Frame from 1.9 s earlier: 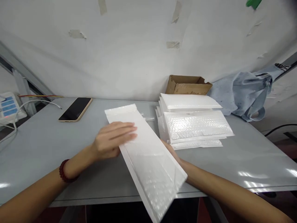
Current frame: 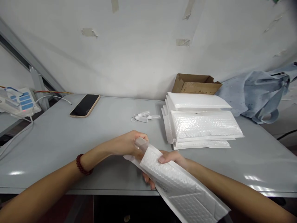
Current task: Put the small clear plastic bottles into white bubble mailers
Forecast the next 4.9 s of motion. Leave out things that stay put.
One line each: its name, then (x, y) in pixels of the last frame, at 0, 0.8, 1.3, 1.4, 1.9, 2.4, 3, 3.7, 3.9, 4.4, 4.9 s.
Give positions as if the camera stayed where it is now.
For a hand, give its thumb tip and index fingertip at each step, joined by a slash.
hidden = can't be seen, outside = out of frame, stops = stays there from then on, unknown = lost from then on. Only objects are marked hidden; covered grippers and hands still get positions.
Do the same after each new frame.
white bubble mailer with open flap: (176, 184) (176, 176) (174, 176) (175, 176) (175, 174) (174, 175) (174, 176) (175, 174) stops
small clear plastic bottle: (142, 119) (142, 119) (142, 119) (142, 120) (138, 117) (144, 135) hidden hidden hidden hidden hidden
small clear plastic bottle: (144, 114) (144, 114) (144, 114) (144, 114) (144, 114) (144, 114) (144, 114) (132, 114) (138, 127) (145, 133) hidden
left hand: (145, 158)/(144, 150) (145, 146)/(143, 151) (137, 122)/(140, 117) (138, 123)/(140, 117) (128, 117)/(127, 120) (136, 135)/(138, 139) (136, 121)/(140, 117) (123, 109)/(124, 109) (130, 118)/(131, 119) (144, 129)/(145, 131) (142, 126)/(146, 134)
right hand: (160, 161)/(143, 170) (160, 143)/(142, 155) (159, 144)/(142, 158) (159, 144)/(143, 158) (160, 143)/(142, 155) (158, 144)/(141, 157) (159, 145)/(142, 158) (161, 143)/(143, 153) (161, 143)/(143, 152) (160, 142)/(143, 152) (161, 143)/(146, 154)

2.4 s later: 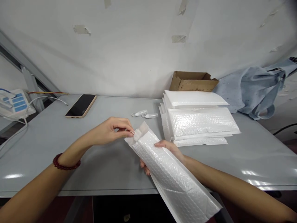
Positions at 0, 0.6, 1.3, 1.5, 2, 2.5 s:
small clear plastic bottle: (140, 113) (140, 113) (128, 113) (134, 127) (142, 132) hidden
left hand: (133, 134)/(135, 138) (133, 120)/(137, 116) (120, 109)/(120, 109) (127, 118)/(128, 119) (141, 129)/(142, 130) (139, 125)/(143, 134)

